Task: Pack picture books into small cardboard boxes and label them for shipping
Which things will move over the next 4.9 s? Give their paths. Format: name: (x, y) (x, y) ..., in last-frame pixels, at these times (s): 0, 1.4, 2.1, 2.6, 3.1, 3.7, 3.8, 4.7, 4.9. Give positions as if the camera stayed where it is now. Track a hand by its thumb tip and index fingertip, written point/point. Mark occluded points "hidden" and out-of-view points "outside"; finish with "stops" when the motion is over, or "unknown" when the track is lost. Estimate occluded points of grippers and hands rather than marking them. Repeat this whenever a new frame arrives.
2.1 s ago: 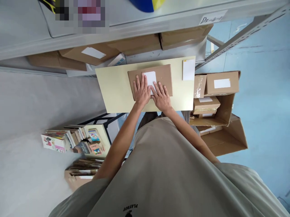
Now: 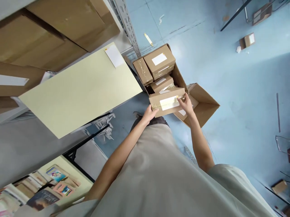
small labeled cardboard box: (167, 102) (168, 88) (168, 90) (168, 82) (171, 90) (171, 90) (171, 90) hidden hidden
left hand: (158, 110)/(157, 106) (161, 96)/(157, 91) (154, 87)/(157, 90) (161, 99)/(158, 93) (146, 104)/(146, 99) (62, 159)/(53, 154) (42, 187)/(31, 185) outside outside/(26, 213)
right hand: (177, 98)/(182, 91) (176, 84)/(180, 80) (178, 90)/(179, 86) (182, 87)/(185, 81) (172, 87)/(174, 83) (52, 136)/(61, 132) (26, 167)/(38, 160) outside outside

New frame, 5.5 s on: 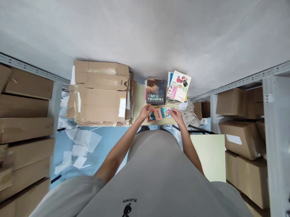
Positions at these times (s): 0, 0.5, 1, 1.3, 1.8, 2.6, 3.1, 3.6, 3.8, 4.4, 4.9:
peach picture book with a tree cover: (155, 115) (154, 115) (154, 116) (155, 116) (155, 114) (157, 114) (173, 126) (192, 149) (203, 151) (195, 146) (160, 117)
left hand: (153, 109)/(152, 106) (149, 114)/(149, 111) (149, 114)/(150, 110) (148, 114)/(149, 110) (154, 108)/(154, 103) (154, 119)/(154, 111) (167, 123)/(166, 122) (187, 144)/(182, 140) (197, 146)/(191, 142) (189, 138)/(183, 135) (155, 112)/(156, 112)
right hand: (169, 110)/(170, 111) (162, 113)/(163, 114) (161, 118)/(162, 118) (160, 119)/(160, 119) (162, 117)/(161, 118) (161, 118)/(162, 119) (181, 124)/(179, 125) (194, 154)/(191, 150) (205, 154)/(200, 149) (192, 147)/(187, 144) (157, 118)/(157, 121)

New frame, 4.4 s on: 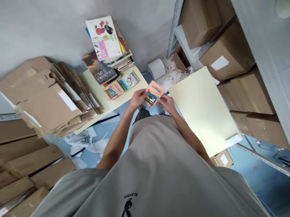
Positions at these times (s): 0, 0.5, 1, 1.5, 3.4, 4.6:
peach picture book with a tree cover: (154, 94) (111, 89) (102, 87) (102, 87) (102, 87) hidden
blue picture book with a pale border: (129, 81) (129, 81) (130, 81) (137, 86) hidden hidden
blue and yellow picture book: hidden hidden hidden hidden (138, 90) (113, 93)
left hand: (150, 91)/(149, 93) (112, 88)/(113, 88) (123, 82)/(126, 80) (139, 84)/(139, 80) (131, 87)/(135, 83) (114, 92)/(111, 93)
right hand: (155, 98)/(157, 99) (117, 94)/(118, 96) (131, 89)/(130, 91) (137, 90)/(137, 92) (141, 92)/(142, 94) (110, 95)/(116, 98)

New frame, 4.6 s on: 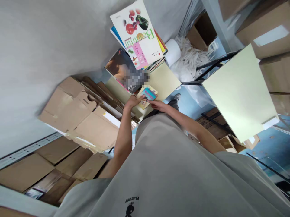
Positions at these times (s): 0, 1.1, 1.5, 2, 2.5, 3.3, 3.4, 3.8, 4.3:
blue and yellow picture book: (147, 98) (163, 78) (165, 73) (165, 77) stops
pink picture book with a cream back: hidden hidden (169, 68) (196, 69) (227, 93) (268, 98) (279, 99) (288, 105) outside
left hand: (146, 96)/(141, 96) (163, 78)/(152, 73) (165, 84)/(161, 70) (165, 87)/(161, 73) (195, 82)/(194, 72) (270, 99)/(255, 95) (273, 101)/(261, 97) (285, 105)/(272, 96) outside/(279, 94)
right hand: (144, 100)/(149, 101) (169, 72)/(170, 74) (170, 71)/(173, 74) (201, 73)/(204, 77) (241, 100)/(239, 102) outside/(286, 101) outside/(285, 100) outside/(288, 107) outside

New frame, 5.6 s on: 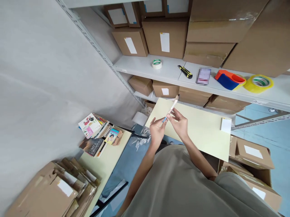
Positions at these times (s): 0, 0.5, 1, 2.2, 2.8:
pink picture book with a cream back: (170, 110) (169, 110) (168, 102) (163, 97) (165, 103)
left hand: (167, 120)/(168, 118) (161, 114)/(164, 116) (168, 116)/(170, 113) (148, 97)/(151, 96) (156, 104)/(157, 104)
right hand: (168, 114)/(170, 109) (174, 111)/(170, 111) (165, 110)/(165, 109) (172, 96)/(169, 95) (172, 102)/(173, 100)

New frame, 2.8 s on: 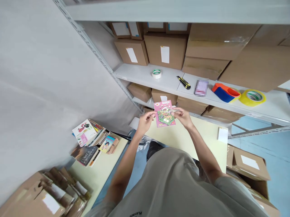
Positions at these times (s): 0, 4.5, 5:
white foam wrapping sheet: hidden (142, 127) (132, 116)
left hand: (155, 114)/(156, 114) (140, 129)/(140, 131) (126, 121)/(127, 123)
right hand: (171, 113)/(172, 111) (141, 124)/(142, 122) (131, 109)/(132, 109)

